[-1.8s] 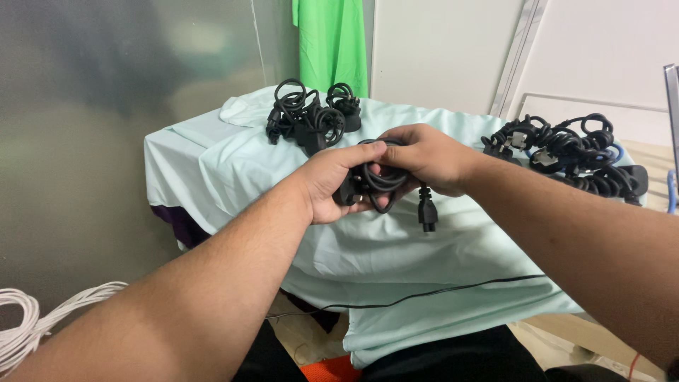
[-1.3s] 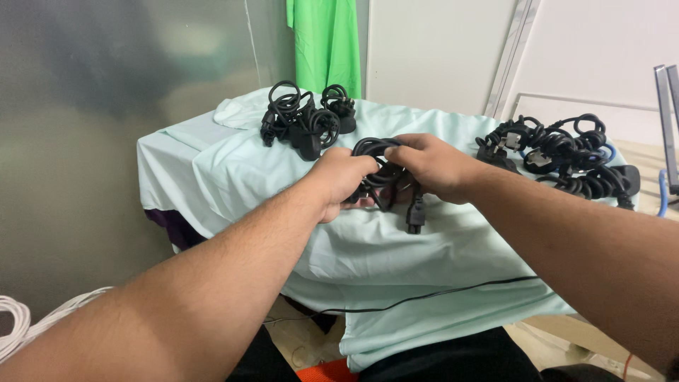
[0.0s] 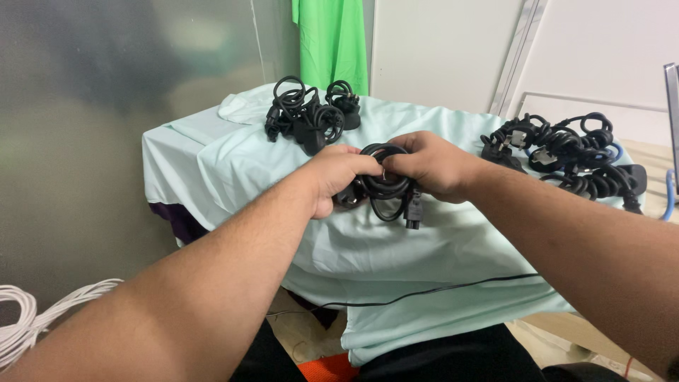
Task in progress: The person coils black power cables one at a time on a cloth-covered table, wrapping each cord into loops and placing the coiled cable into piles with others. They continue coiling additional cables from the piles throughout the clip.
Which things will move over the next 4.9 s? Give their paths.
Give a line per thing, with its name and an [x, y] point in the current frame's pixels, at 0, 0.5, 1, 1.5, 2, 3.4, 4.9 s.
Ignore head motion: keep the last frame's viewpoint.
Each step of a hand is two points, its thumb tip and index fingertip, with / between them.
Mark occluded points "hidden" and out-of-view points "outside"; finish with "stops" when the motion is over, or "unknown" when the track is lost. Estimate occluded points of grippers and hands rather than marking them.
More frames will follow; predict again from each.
black looped power cable: [382, 178] [374, 170] [381, 163] stops
left hand: [383, 170]/[378, 162] [363, 157]/[373, 144] [369, 148]/[363, 136] [377, 156]/[359, 138] [384, 164]/[365, 136] [388, 182]/[363, 135] [382, 153]/[374, 156]
right hand: [385, 166]/[375, 167] [399, 158]/[390, 149] [400, 141]/[390, 150] [392, 147]/[378, 152] [397, 170]/[383, 160] [400, 178]/[385, 158] [405, 163]/[393, 148]

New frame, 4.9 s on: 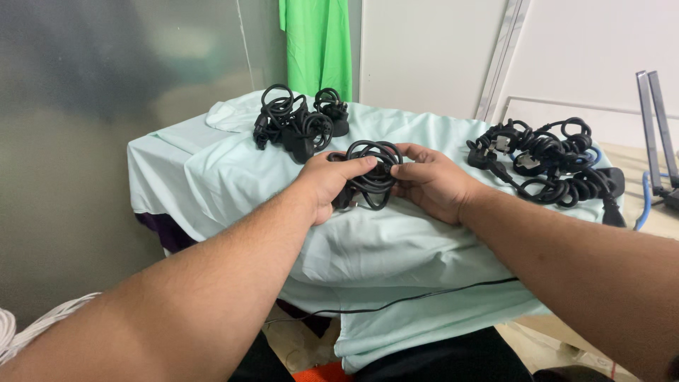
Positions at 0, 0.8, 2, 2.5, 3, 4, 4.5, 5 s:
black looped power cable: [370, 172] [369, 170] [382, 174] [378, 185] [371, 179] [365, 161] [390, 136] [388, 115]
left hand: [372, 160]/[364, 162] [367, 154]/[360, 142] [386, 192]/[386, 159] [375, 181]/[387, 154] [361, 176]/[377, 150] [360, 166]/[347, 145] [374, 166]/[349, 129] [375, 147]/[357, 125]
right hand: [395, 169]/[384, 154] [384, 167]/[378, 155] [395, 170]/[405, 175] [381, 165]/[398, 189] [372, 164]/[396, 184] [386, 161]/[380, 164] [402, 144]/[400, 143] [408, 134]/[401, 134]

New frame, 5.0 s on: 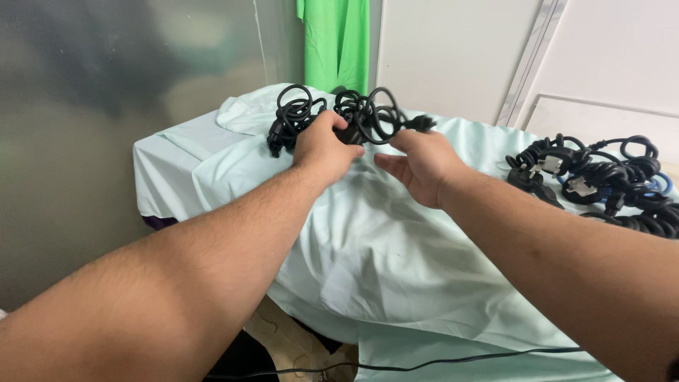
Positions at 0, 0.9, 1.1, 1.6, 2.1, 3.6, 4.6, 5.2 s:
black looped power cable: [376, 118] [314, 132] stops
black twisted power cable: [568, 158] [568, 158] [568, 158] [568, 158] [480, 122] [382, 168] [388, 179] [371, 234]
left hand: [362, 152]/[342, 128] [358, 160]/[346, 147] [360, 166]/[351, 155] [392, 172]/[383, 163] [437, 171]/[426, 153] [357, 172]/[363, 161] [364, 166]/[358, 152] [387, 183]/[387, 183]
right hand: [397, 138]/[390, 137] [401, 177]/[392, 170] [400, 184]/[390, 180] [450, 157]/[453, 135] [486, 158]/[498, 130] [415, 172]/[412, 136] [423, 166]/[438, 146] [409, 169]/[394, 146]

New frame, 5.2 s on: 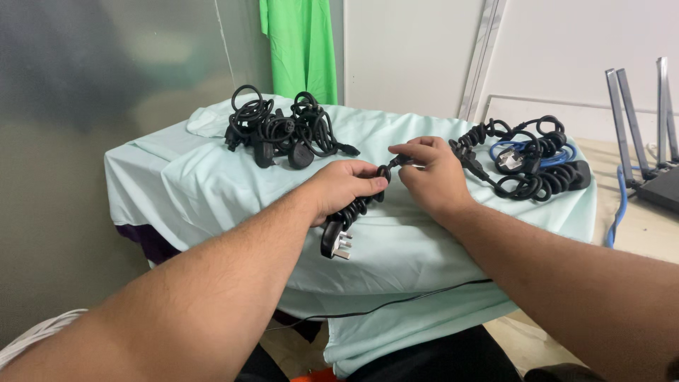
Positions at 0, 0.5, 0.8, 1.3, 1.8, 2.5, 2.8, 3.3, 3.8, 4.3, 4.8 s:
black twisted power cable: [359, 202] [356, 207] [358, 206] [377, 218] [391, 219] [382, 167] [380, 160] [369, 170] [361, 169] stops
left hand: [385, 181]/[386, 182] [387, 187]/[385, 182] [376, 175]/[381, 180] [380, 177]/[380, 184] [380, 182]/[375, 181] [358, 134]/[372, 167] [363, 164]/[338, 145] [365, 170]/[358, 170] [351, 171]/[351, 169] [352, 178]/[359, 164] [374, 178]/[365, 163]
right hand: [407, 168]/[392, 147] [385, 176]/[397, 147] [386, 171]/[390, 154] [385, 169]/[388, 170] [392, 180]/[395, 170] [419, 163]/[407, 157] [422, 152]/[419, 149] [395, 167]/[390, 163] [382, 187]/[371, 167] [386, 176]/[381, 160] [383, 181]/[385, 172]

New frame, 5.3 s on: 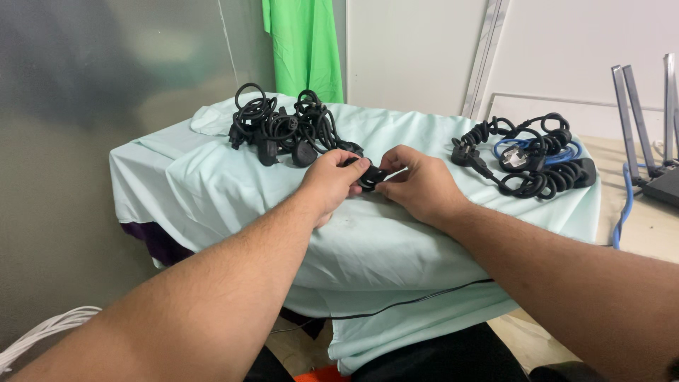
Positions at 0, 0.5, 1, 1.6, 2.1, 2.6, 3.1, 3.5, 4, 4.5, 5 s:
black twisted power cable: [368, 173] [383, 162] [363, 156] [371, 164] [382, 167] [387, 168] [370, 152] [365, 154] [375, 161] stops
left hand: [367, 161]/[364, 166] [374, 152]/[373, 176] [375, 174]/[362, 149] [360, 161]/[369, 158] [364, 176]/[380, 158] [376, 181]/[387, 166] [371, 174]/[380, 160] [364, 182]/[381, 167] [379, 176]/[376, 141] [371, 167]/[373, 163] [365, 168]/[364, 159]
right hand: [381, 189]/[385, 172] [404, 156]/[413, 158] [384, 189]/[380, 145] [382, 179]/[382, 160] [392, 171]/[392, 163] [403, 165]/[397, 158] [388, 170]/[394, 163] [388, 164]/[398, 155] [394, 154]/[398, 153] [415, 148]/[417, 138] [398, 151]/[391, 155]

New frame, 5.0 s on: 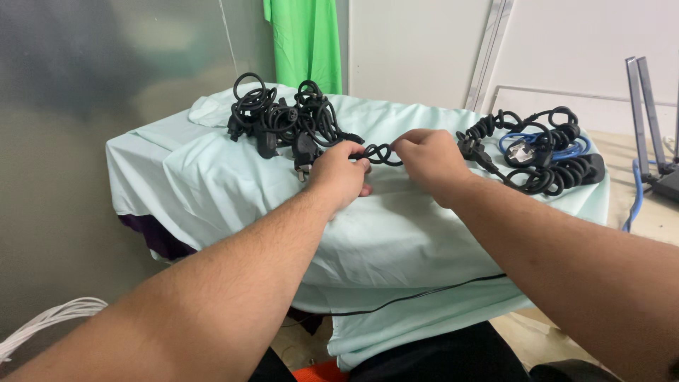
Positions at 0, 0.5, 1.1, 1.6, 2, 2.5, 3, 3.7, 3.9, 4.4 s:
black twisted power cable: [376, 154] [370, 151] [382, 160] [380, 148] [390, 148] [401, 146] [401, 160] [388, 139] [395, 153] [401, 145]
left hand: [366, 163]/[365, 153] [365, 162]/[363, 151] [378, 177]/[378, 151] [376, 167]/[367, 147] [376, 157]/[368, 151] [382, 160]/[371, 154] [377, 170]/[376, 166] [371, 153]/[362, 148] [382, 172]/[367, 148] [368, 166]/[367, 156]
right hand: [400, 146]/[393, 149] [389, 173]/[382, 184] [385, 149]/[385, 148] [392, 145]/[384, 139] [403, 152]/[397, 135] [417, 140]/[407, 150] [430, 137]/[423, 142] [392, 156]/[387, 161] [414, 146]/[396, 142] [427, 135]/[429, 134]

